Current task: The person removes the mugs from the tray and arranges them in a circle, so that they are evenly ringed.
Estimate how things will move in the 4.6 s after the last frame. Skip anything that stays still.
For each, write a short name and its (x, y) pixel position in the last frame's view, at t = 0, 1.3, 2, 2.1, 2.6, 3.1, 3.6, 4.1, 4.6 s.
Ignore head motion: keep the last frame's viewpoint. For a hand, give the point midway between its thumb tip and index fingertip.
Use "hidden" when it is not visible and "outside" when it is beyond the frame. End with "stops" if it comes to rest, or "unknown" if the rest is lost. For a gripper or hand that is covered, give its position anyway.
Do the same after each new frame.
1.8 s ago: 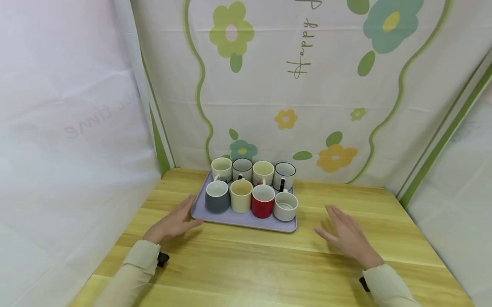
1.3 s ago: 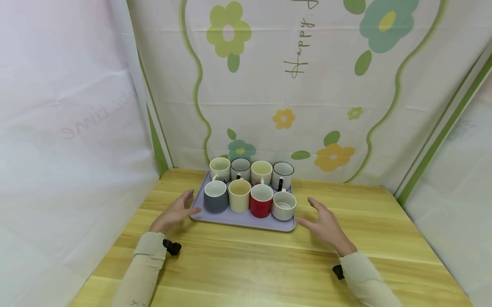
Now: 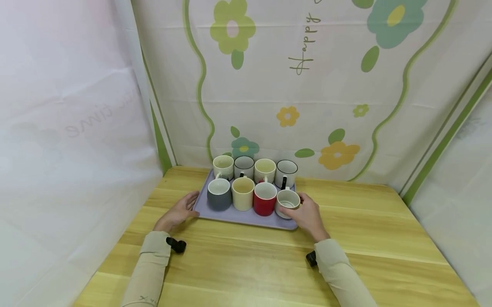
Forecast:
short off-white mug: (288, 204) (318, 195) (340, 193) stops
right hand: (288, 203) (322, 192) (347, 191) (347, 191) (349, 187) (309, 191) (275, 195) (265, 194) (266, 196)

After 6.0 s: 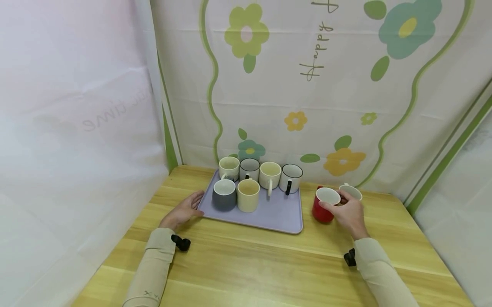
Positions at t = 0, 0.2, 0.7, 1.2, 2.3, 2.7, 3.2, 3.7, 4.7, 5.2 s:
red mug: (325, 206) (326, 205) (329, 202) (330, 199) (336, 194) stops
tall pale yellow mug: (248, 195) (248, 195) (248, 195) (248, 195) (248, 195) (248, 195) (247, 195) (248, 196) (280, 205) (314, 213)
right hand: (330, 198) (331, 198) (333, 199) (337, 193) (304, 187) (265, 186) (249, 190) (247, 191) (280, 200) (316, 207)

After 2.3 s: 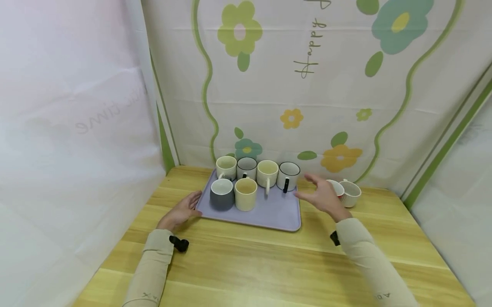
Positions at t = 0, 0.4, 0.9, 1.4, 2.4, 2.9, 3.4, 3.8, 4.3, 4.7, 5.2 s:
tall pale yellow mug: (245, 194) (245, 194) (245, 194) (245, 195) (277, 203) (312, 210) (319, 214) (321, 212) (323, 209) stops
right hand: (301, 185) (262, 185) (246, 189) (244, 190) (277, 198) (313, 205) (321, 209) (328, 208) (332, 207) (332, 195) (277, 192)

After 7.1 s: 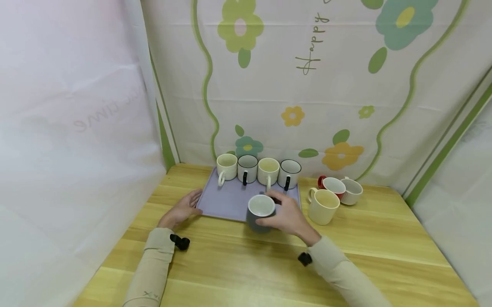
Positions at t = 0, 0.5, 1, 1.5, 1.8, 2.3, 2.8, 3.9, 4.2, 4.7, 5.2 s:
dark gray mug: (261, 214) (327, 251) (370, 235) (377, 214) (376, 206) (374, 202) stops
white mug with black rim and handle: (289, 174) (289, 174) (289, 174) (289, 174) (289, 174) (289, 174) (289, 174) (289, 174) (289, 173) (288, 177) (286, 193)
right hand: (259, 211) (328, 246) (374, 230) (383, 209) (385, 201) (384, 196) (364, 177) (288, 181) (288, 182) (287, 182) (296, 197)

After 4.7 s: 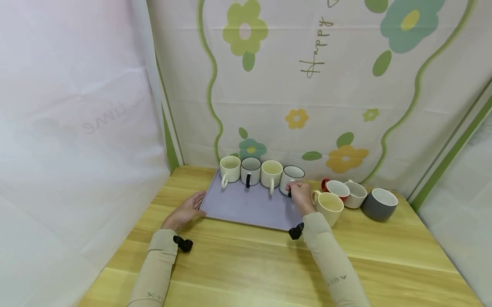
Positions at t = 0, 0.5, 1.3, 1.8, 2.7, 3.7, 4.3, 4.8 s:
white mug with black rim and handle: (291, 180) (289, 196) (369, 237) (397, 229) (396, 227) stops
right hand: (290, 184) (299, 199) (404, 245) (426, 240) (436, 230) (302, 183) (273, 183) (272, 187)

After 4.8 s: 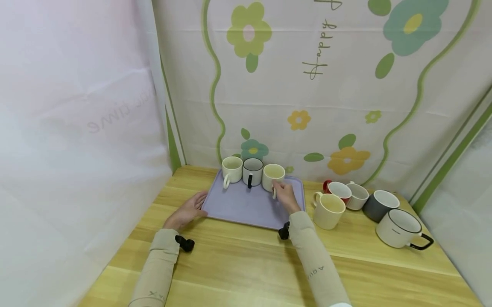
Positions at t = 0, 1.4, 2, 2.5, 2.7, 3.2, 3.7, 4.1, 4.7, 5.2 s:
cream mug with loop handle: (273, 177) hidden hidden hidden hidden (395, 249) stops

